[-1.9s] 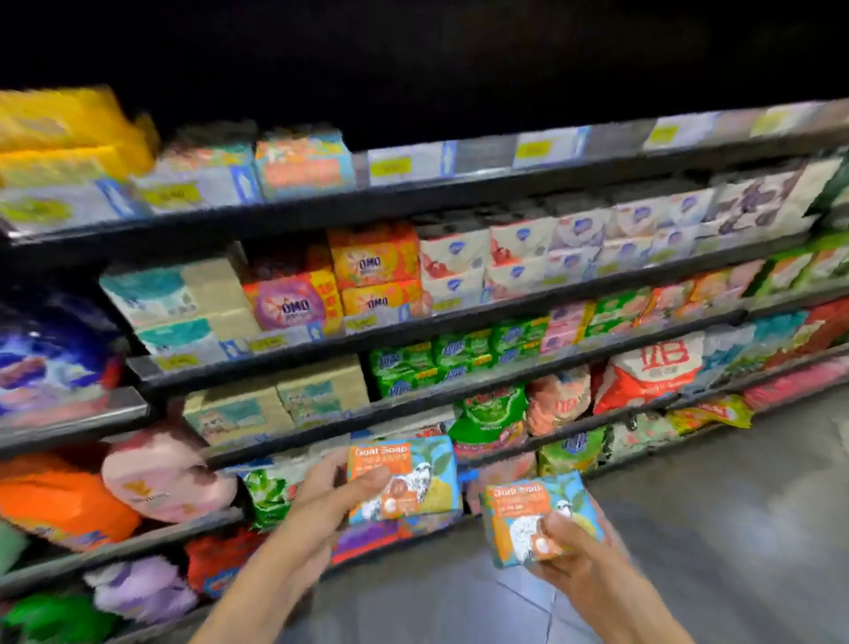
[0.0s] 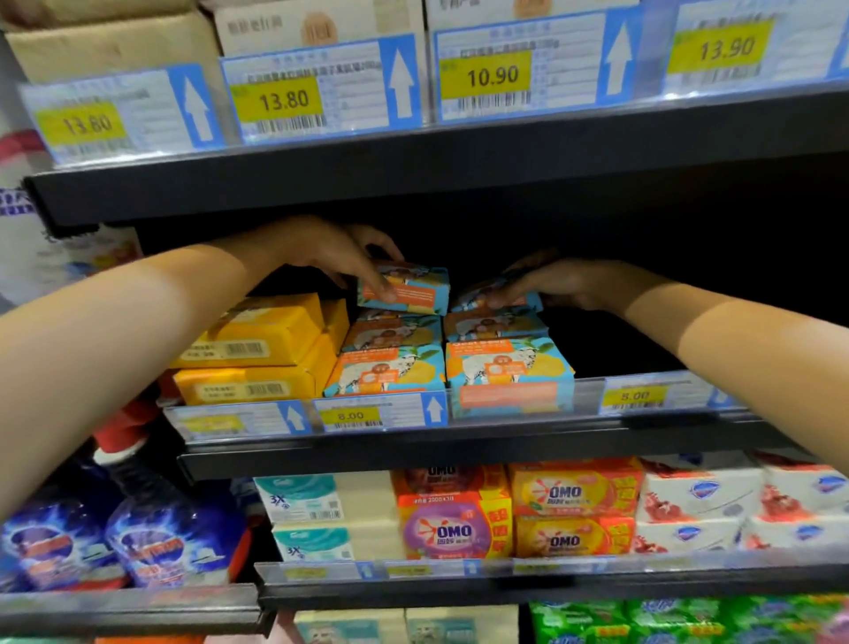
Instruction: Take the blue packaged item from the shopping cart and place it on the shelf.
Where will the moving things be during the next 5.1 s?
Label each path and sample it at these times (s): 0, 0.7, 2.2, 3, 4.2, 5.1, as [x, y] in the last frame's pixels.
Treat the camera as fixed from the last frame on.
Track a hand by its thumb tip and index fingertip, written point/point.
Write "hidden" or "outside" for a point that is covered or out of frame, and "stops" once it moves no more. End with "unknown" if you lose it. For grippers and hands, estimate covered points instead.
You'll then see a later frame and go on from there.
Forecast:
left hand: [378, 283]/[394, 260] [382, 312]/[389, 280] outside unknown
right hand: [491, 306]/[488, 294] [493, 304]/[485, 288] outside unknown

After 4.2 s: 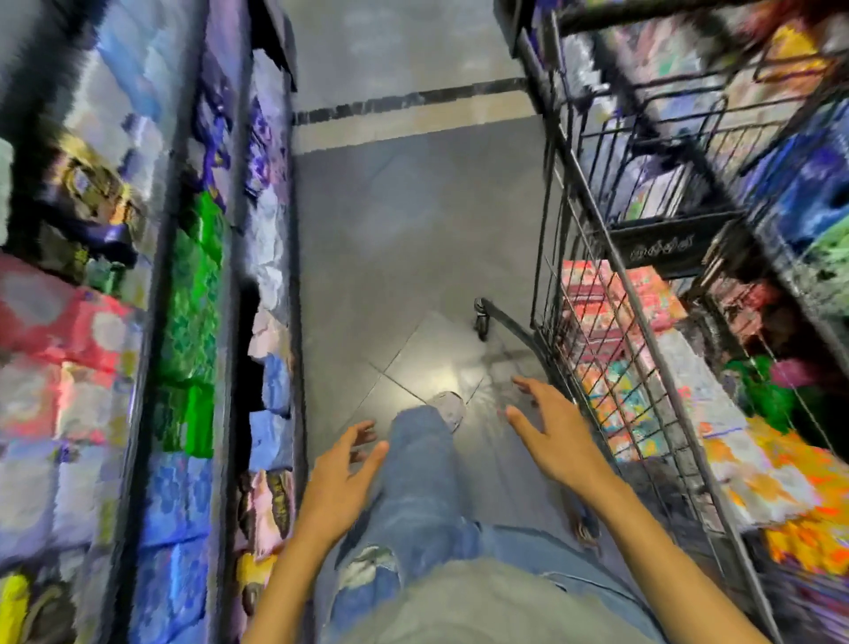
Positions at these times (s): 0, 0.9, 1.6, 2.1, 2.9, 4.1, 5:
blue and orange goat soap box: hidden [619, 410] [619, 410] [616, 406] [616, 423] [763, 365] outside
blue and orange goat soap box: hidden [637, 442] [637, 442] [635, 440] [644, 449] [838, 464] outside
left hand: [383, 445]/[379, 424] [722, 301]/[728, 299] [645, 415]/[620, 400] [639, 421]/[627, 401] [631, 441]/[625, 411] [771, 354]/[769, 362] outside
right hand: [504, 405]/[510, 377] [736, 418]/[759, 423] [649, 445]/[641, 457] [637, 427]/[639, 438] [639, 441]/[642, 441] [847, 456]/[824, 466] outside

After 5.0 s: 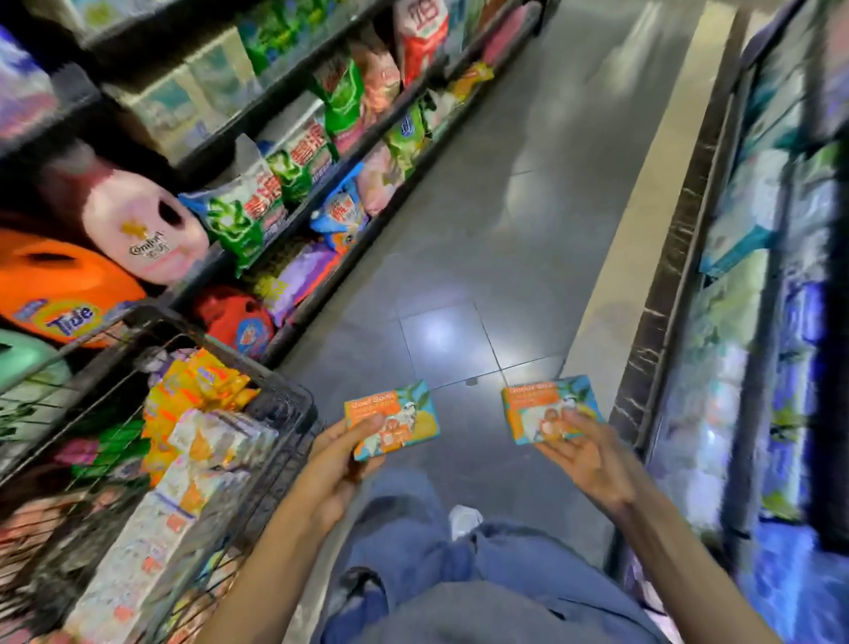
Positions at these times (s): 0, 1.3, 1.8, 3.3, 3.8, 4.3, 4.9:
blue and orange goat soap box: [393, 420] outside outside hidden hidden outside outside
blue and orange goat soap box: [552, 409] outside outside outside outside outside outside
left hand: [387, 420]/[389, 412] outside outside unknown
right hand: [580, 432]/[556, 406] outside outside outside outside outside outside

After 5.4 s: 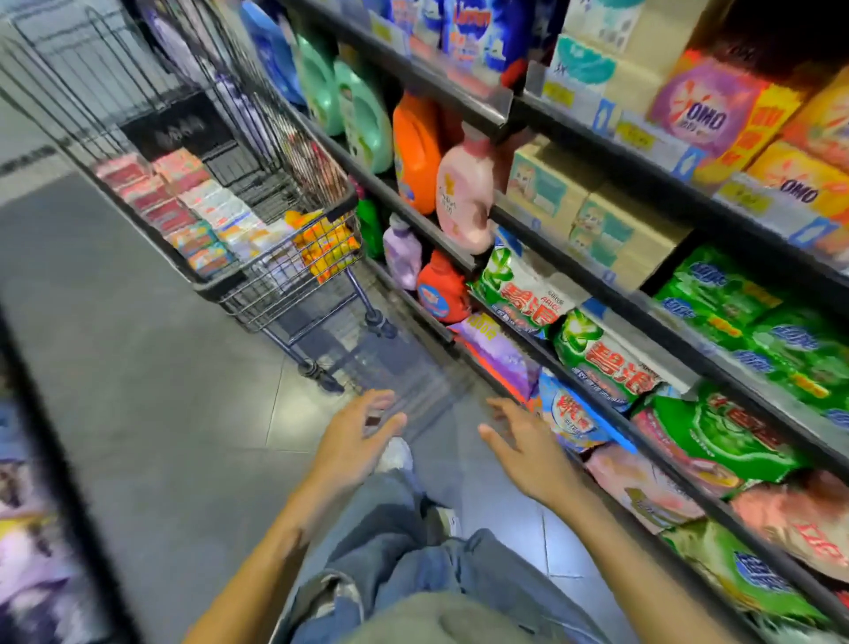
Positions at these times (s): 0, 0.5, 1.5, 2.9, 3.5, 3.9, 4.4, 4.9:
left hand: [403, 414]/[398, 396] [189, 515]/[186, 502] outside [102, 142]/[131, 146] [188, 230]/[187, 231] [193, 236]/[198, 231] [194, 242]/[200, 235] [194, 245]/[204, 236]
right hand: [479, 426]/[482, 404] [262, 425]/[268, 398] [8, 294]/[31, 284] [116, 164]/[130, 174] [200, 239]/[200, 238] [207, 246]/[226, 255] [212, 253]/[219, 257] [209, 250]/[228, 257]

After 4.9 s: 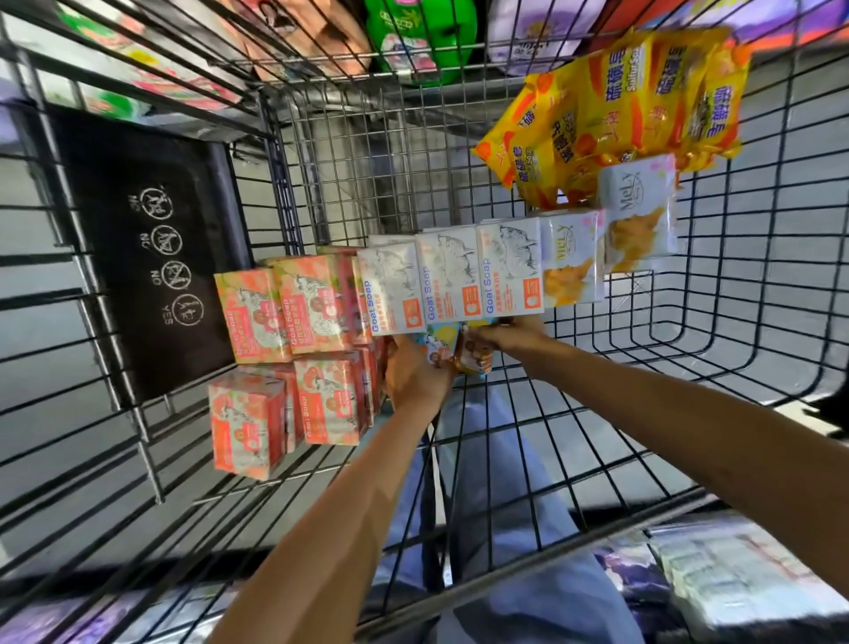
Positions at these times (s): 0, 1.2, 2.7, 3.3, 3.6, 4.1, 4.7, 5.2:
blue and orange goat soap box: [435, 345] [435, 377] outside outside outside hidden hidden hidden
blue and orange goat soap box: [476, 345] [528, 387] outside outside outside hidden hidden hidden
left hand: [451, 355]/[412, 328] [470, 409]/[424, 369] outside outside outside unknown
right hand: [469, 335]/[476, 309] [532, 397]/[527, 384] outside outside outside unknown

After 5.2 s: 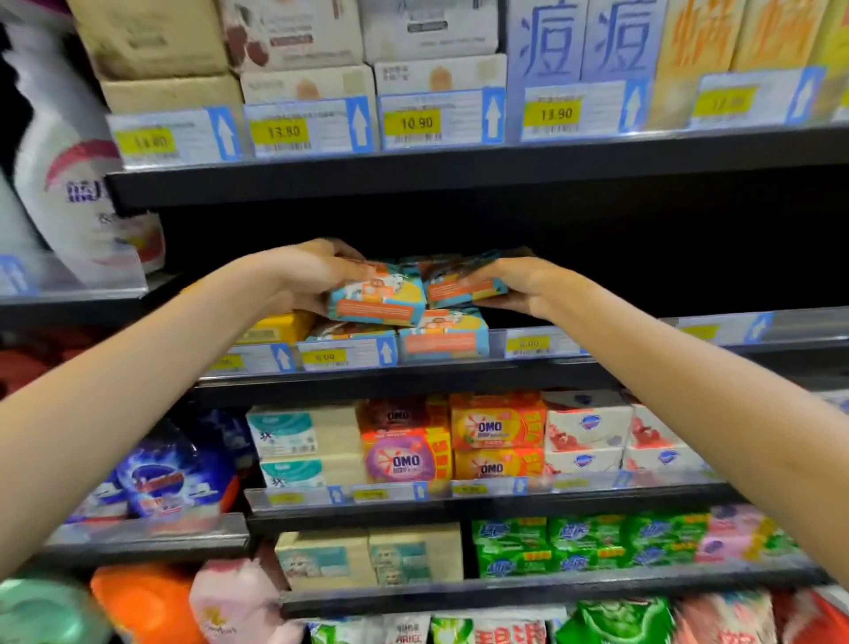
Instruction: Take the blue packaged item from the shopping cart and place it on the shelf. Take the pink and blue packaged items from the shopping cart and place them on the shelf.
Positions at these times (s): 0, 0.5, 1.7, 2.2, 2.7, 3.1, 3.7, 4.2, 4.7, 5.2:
blue and orange goat soap box: [378, 293] [364, 310] [354, 315] hidden hidden hidden hidden hidden hidden hidden
blue and orange goat soap box: [466, 281] [449, 285] [438, 294] hidden hidden hidden hidden hidden hidden hidden
left hand: [381, 273]/[371, 267] [362, 332]/[342, 292] [410, 363]/[385, 303] outside unknown
right hand: [459, 289]/[464, 281] [446, 287]/[472, 273] [468, 331]/[477, 289] outside outside unknown

